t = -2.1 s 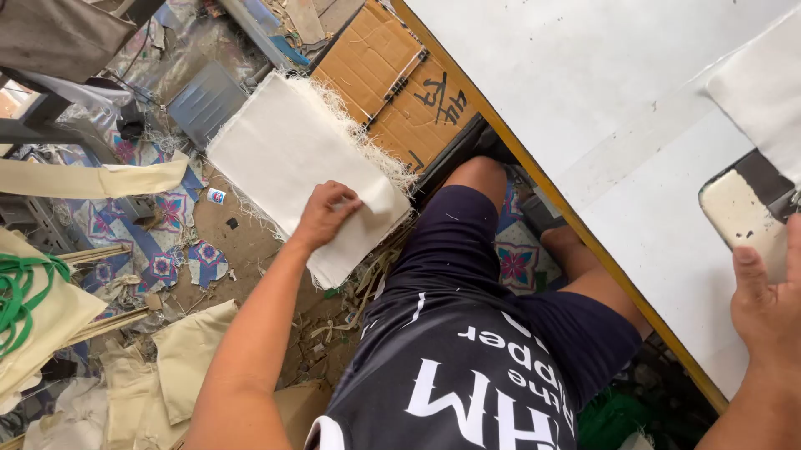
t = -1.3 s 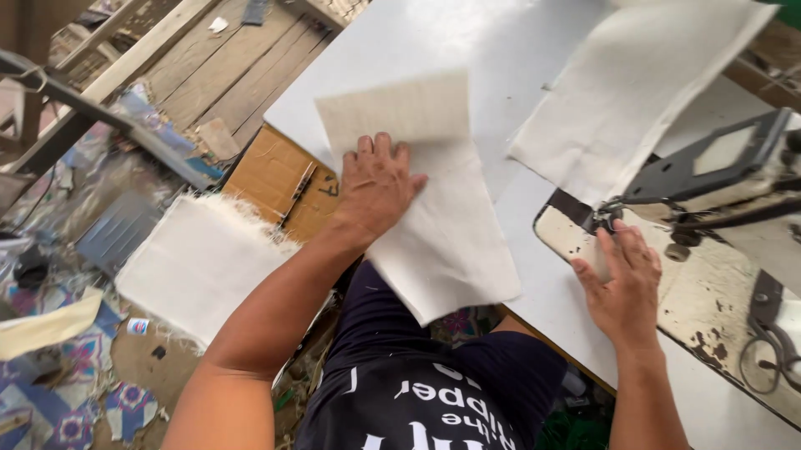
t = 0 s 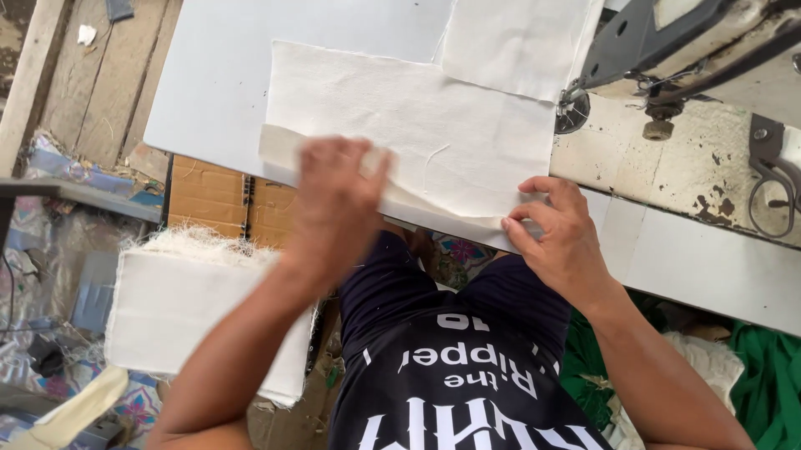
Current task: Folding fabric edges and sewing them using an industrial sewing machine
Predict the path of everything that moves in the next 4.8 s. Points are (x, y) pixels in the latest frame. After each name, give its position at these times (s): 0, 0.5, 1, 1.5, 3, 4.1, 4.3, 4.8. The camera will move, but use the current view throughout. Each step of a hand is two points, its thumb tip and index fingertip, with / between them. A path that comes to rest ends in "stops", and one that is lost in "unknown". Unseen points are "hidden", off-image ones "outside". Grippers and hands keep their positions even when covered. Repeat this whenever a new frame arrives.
white rectangular fabric piece: (413, 138) (410, 141) (412, 139) (411, 137) (443, 182) (475, 173) (474, 171) (453, 103)
left hand: (367, 194)/(387, 159) (487, 228)/(483, 218) (490, 226)/(481, 218) (480, 209)/(475, 202) (514, 218)/(527, 204) (542, 163)/(557, 137) (542, 150)/(560, 127) (391, 83)/(424, 57)
right hand: (506, 218)/(517, 221) (521, 233)/(524, 216) (529, 231)/(526, 222) (532, 219)/(543, 226) (511, 248)/(540, 195) (540, 170)/(558, 134) (541, 166)/(559, 123) (447, 186)/(440, 158)

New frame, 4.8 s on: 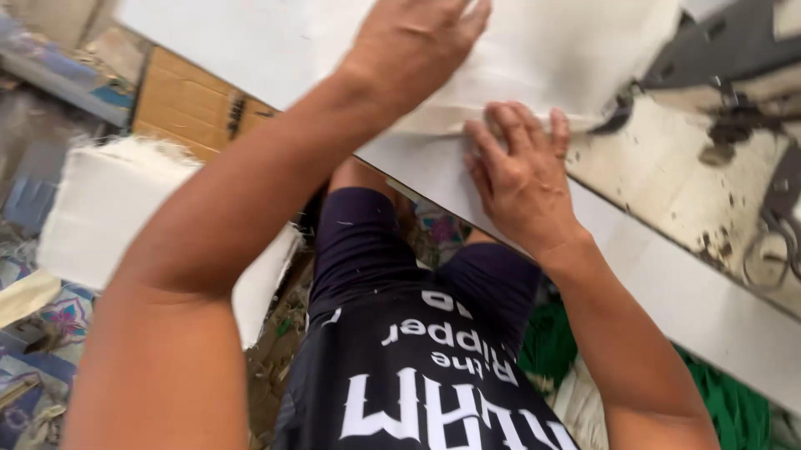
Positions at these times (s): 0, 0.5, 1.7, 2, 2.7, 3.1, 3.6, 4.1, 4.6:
white rectangular fabric piece: (501, 63) (488, 31) (482, 30) (478, 33) (460, 50) (475, 170) (491, 202) (499, 212) (495, 215)
left hand: (437, 21)/outside (381, 132)/(380, 117) (349, 125)/(348, 127) (346, 122)/(338, 127) (320, 144)/(327, 146) (516, 155)/(521, 164) (494, 277)/(508, 264) (535, 214)/(554, 186) (538, 213)/(572, 188)
right hand: (469, 156)/(469, 123) (445, 132)/(450, 116) (443, 121)/(461, 134) (437, 120)/(439, 118) (344, 154)/(340, 152) (438, 318)/(427, 308) (484, 348)/(475, 340) (502, 362)/(491, 354) (501, 374)/(496, 364)

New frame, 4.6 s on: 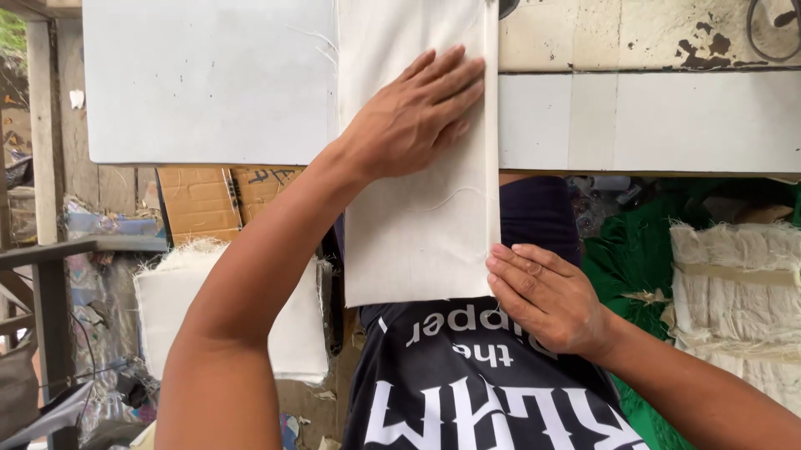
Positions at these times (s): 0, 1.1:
white rectangular fabric piece: (417, 144) (414, 97)
left hand: (467, 122)/(488, 80) (438, 109)/(480, 87)
right hand: (496, 287)/(489, 280) (480, 212)/(469, 210)

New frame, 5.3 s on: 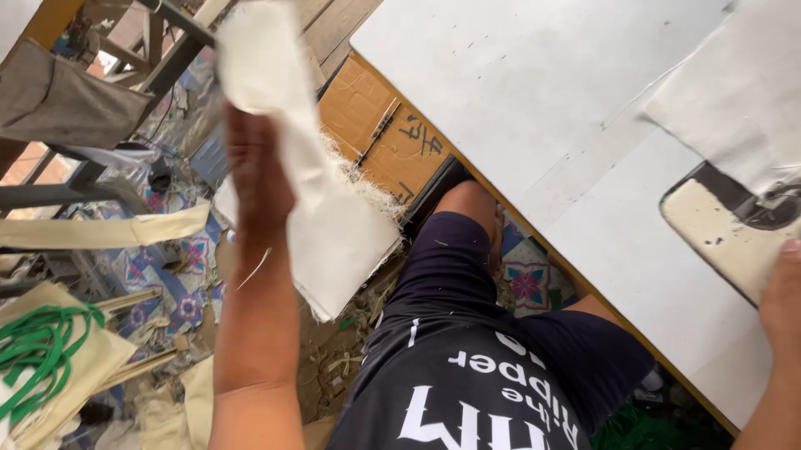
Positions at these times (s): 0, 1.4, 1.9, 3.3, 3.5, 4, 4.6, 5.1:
white rectangular fabric piece: (300, 156) (570, 136) (574, 126) (575, 129) (577, 129) (575, 128) (575, 125) (568, 135)
left hand: (272, 128)/(256, 106) (492, 161)/(484, 159) (585, 243)/(595, 235) (590, 248)/(579, 238) (590, 244)/(578, 235) (591, 235)/(565, 229) (592, 235)/(581, 222) (591, 251)/(617, 256)

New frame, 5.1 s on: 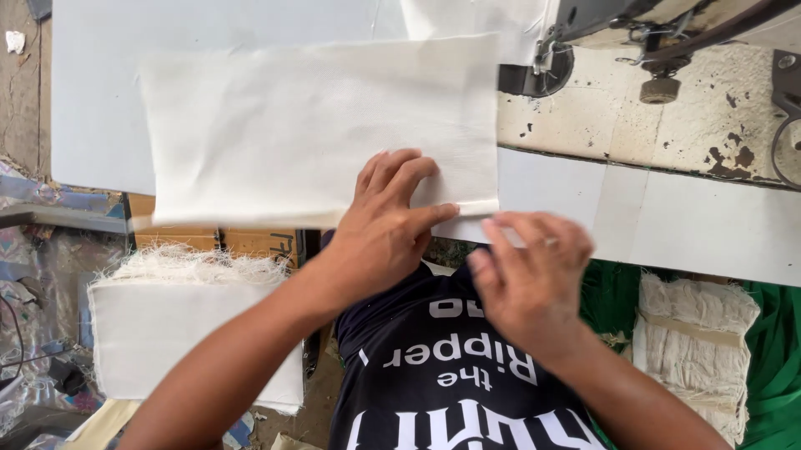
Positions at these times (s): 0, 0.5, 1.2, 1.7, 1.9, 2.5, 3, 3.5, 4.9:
white rectangular fabric piece: (325, 135) (393, 180) (439, 165) (444, 156) (443, 154) (443, 155) (448, 152) (446, 144) (381, 80)
left hand: (429, 222)/(451, 212) (468, 219)/(487, 193) (507, 157)/(532, 129) (515, 139)/(534, 120) (518, 132)/(536, 113) (491, 153)/(500, 122) (439, 237)/(411, 200) (441, 226)/(406, 191) (365, 223)/(342, 201)
right hand: (479, 253)/(490, 223) (489, 236)/(500, 178) (532, 155)/(532, 119) (531, 150)/(536, 116) (532, 145)/(538, 112) (534, 131)/(540, 92) (529, 156)/(524, 137) (527, 156)/(523, 136) (457, 147)/(477, 118)

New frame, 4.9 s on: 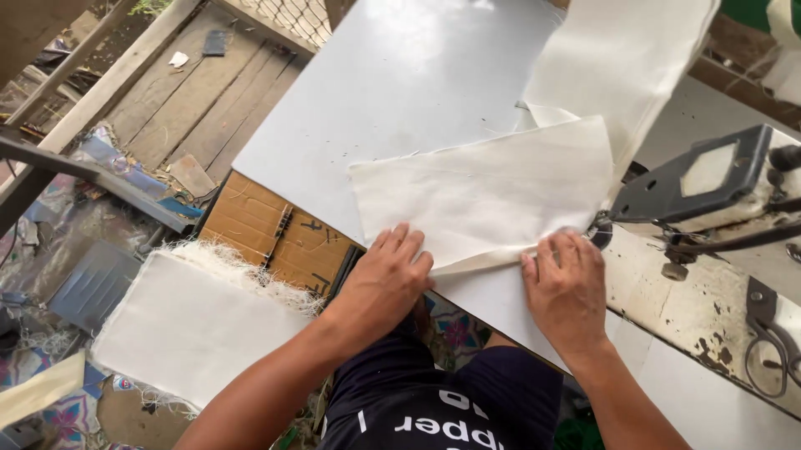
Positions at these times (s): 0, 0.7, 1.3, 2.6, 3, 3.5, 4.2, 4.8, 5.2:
white rectangular fabric piece: (486, 194) (477, 191) (473, 189) (477, 191) (474, 195) (467, 214) (514, 306) (514, 301) (514, 296)
left hand: (431, 284)/(422, 261) (403, 269)/(409, 258) (393, 272)/(397, 268) (391, 263)/(385, 268) (396, 266)/(383, 266) (398, 302)/(385, 301) (570, 270)/(573, 276) (538, 313)/(553, 294) (539, 327)/(554, 313)
right hand: (519, 258)/(539, 244) (433, 264)/(432, 255) (438, 270)/(435, 264) (426, 263)/(421, 265) (409, 273)/(401, 268) (409, 300)/(404, 300) (534, 449)/(526, 442) outside/(519, 436) outside/(514, 432)

